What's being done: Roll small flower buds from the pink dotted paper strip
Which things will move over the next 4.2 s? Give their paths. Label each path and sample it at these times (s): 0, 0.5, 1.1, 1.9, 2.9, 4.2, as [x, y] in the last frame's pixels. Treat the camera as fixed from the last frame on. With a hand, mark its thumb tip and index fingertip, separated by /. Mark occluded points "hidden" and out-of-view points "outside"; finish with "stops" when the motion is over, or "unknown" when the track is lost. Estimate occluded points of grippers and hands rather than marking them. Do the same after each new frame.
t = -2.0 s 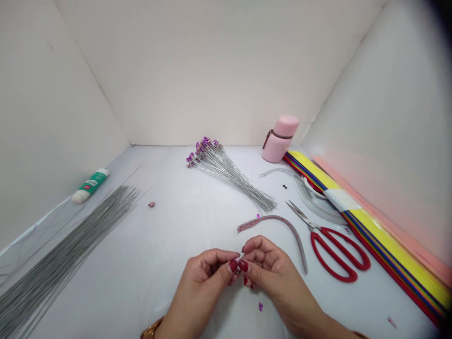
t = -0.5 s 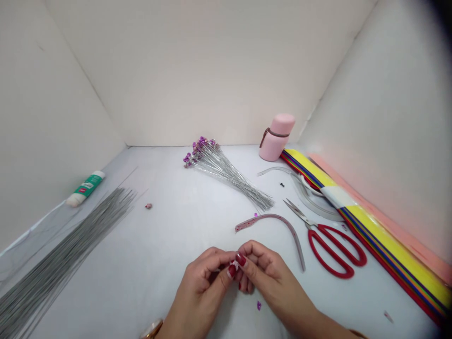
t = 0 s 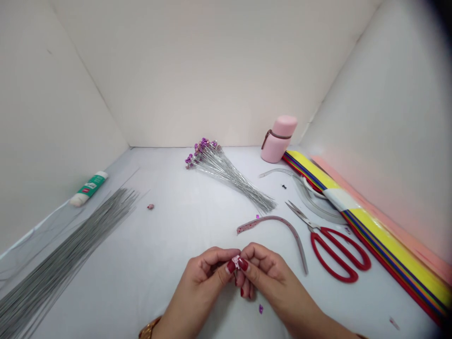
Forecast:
small pink folded paper bud: [236, 262] [235, 267] [239, 272] [241, 268] [236, 266] [237, 262]
left hand: [237, 262]/[247, 255] [233, 265]/[239, 267] [241, 266]/[242, 270] [241, 264]/[246, 267] [238, 263]/[232, 269] [231, 267]/[243, 265]
right hand: [240, 259]/[242, 272] [241, 273]/[236, 282] [243, 271]/[243, 290] [241, 257]/[244, 278] [240, 265]/[237, 275] [243, 263]/[231, 263]

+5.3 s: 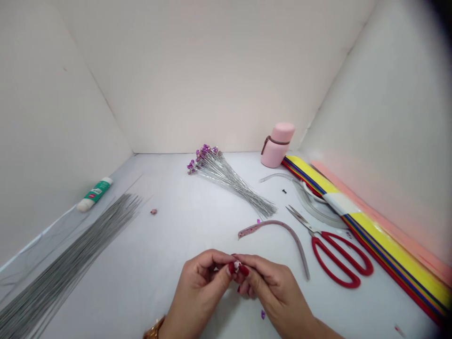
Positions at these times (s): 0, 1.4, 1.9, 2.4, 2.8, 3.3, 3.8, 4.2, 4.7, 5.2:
right hand: [244, 267]/[230, 263] [243, 262]/[233, 264] [241, 273]/[234, 274] [244, 268]/[233, 261] [240, 262]/[236, 262] [242, 268]/[234, 267] [243, 270]/[234, 271] [244, 263]/[233, 262] [241, 261]/[233, 261] [240, 268]/[231, 265]

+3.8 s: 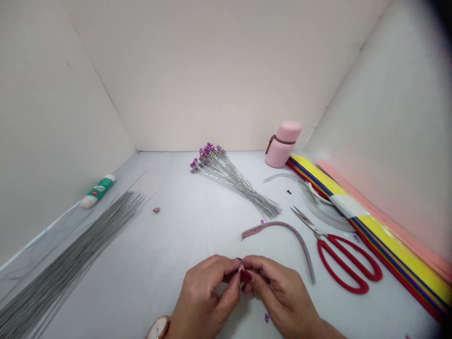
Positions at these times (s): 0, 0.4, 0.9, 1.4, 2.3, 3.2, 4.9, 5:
small pink folded paper bud: [241, 268] [239, 265] [241, 264] [239, 265] [240, 263] [241, 268] [168, 181] [168, 181]
bundle of pink dotted paper strips: [287, 225] [287, 225] [287, 225] [287, 225] [287, 225] [287, 225] [244, 268] [237, 272]
left hand: [237, 278]/[246, 272] [237, 268]/[245, 267] [238, 272]/[247, 267] [238, 271]/[246, 267] [237, 270]/[246, 272] [236, 275]/[245, 275] [231, 268]/[234, 261] [233, 267]/[233, 271]
right hand: [248, 273]/[238, 274] [249, 266]/[237, 264] [245, 264]/[237, 263] [244, 270]/[235, 267] [251, 272]/[238, 263] [250, 272]/[239, 272] [245, 262]/[252, 273] [235, 272]/[245, 282]

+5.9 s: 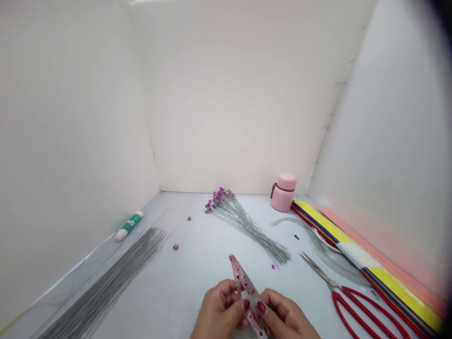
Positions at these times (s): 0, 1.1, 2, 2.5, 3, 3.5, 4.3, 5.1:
bundle of pink dotted paper strips: [260, 303] [316, 278] [289, 278] stops
single pink dotted paper strip: [248, 311] [200, 298] [258, 303] [253, 297] [261, 313] [262, 320] [261, 324] [255, 318]
left hand: [253, 298]/[249, 304] [203, 253]/[202, 259] [250, 314]/[253, 317] [238, 298]/[245, 306] [253, 326]/[266, 338] [261, 312]/[265, 329] [245, 286]/[243, 301] [249, 295]/[245, 307]

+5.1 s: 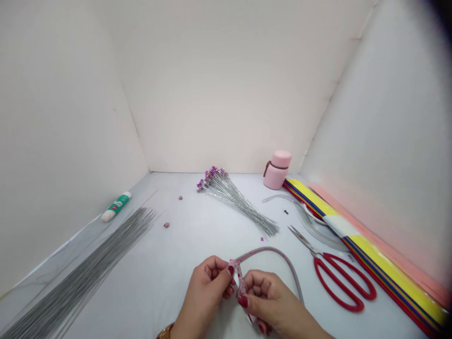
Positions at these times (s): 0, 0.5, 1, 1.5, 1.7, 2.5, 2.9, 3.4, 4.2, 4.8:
single pink dotted paper strip: [241, 285] [241, 285] [254, 301] [247, 276] [250, 269] [249, 268] [249, 264] [261, 257] [257, 251] [256, 259]
left hand: [236, 266]/[232, 276] [239, 268]/[236, 279] [245, 284]/[243, 298] [244, 288]/[244, 297] [247, 294]/[246, 305] [245, 285]/[249, 298] [243, 284]/[246, 296] [247, 283]/[248, 289] [245, 284]/[248, 303] [240, 288]/[251, 298]
right hand: [236, 296]/[244, 301] [237, 286]/[241, 307] [245, 270]/[248, 288] [261, 252]/[253, 263] [251, 263]/[253, 285] [247, 268]/[253, 286] [247, 272]/[251, 289] [248, 269]/[252, 279] [249, 267]/[250, 284] [245, 276]/[255, 293]

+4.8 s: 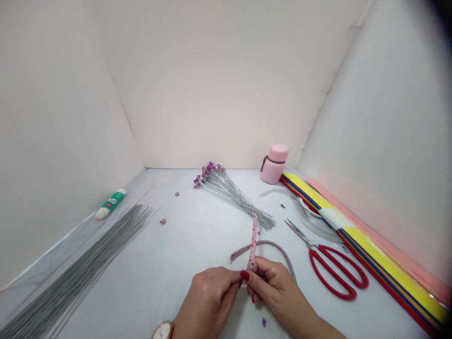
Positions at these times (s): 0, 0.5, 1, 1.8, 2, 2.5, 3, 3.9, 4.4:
left hand: [236, 283]/[247, 291] [246, 287]/[246, 289] [254, 287]/[244, 290] [244, 282]/[248, 292] [241, 284]/[247, 294] [246, 284]/[246, 292] [247, 286]/[247, 289] [246, 277]/[246, 289] [245, 275]/[242, 267]

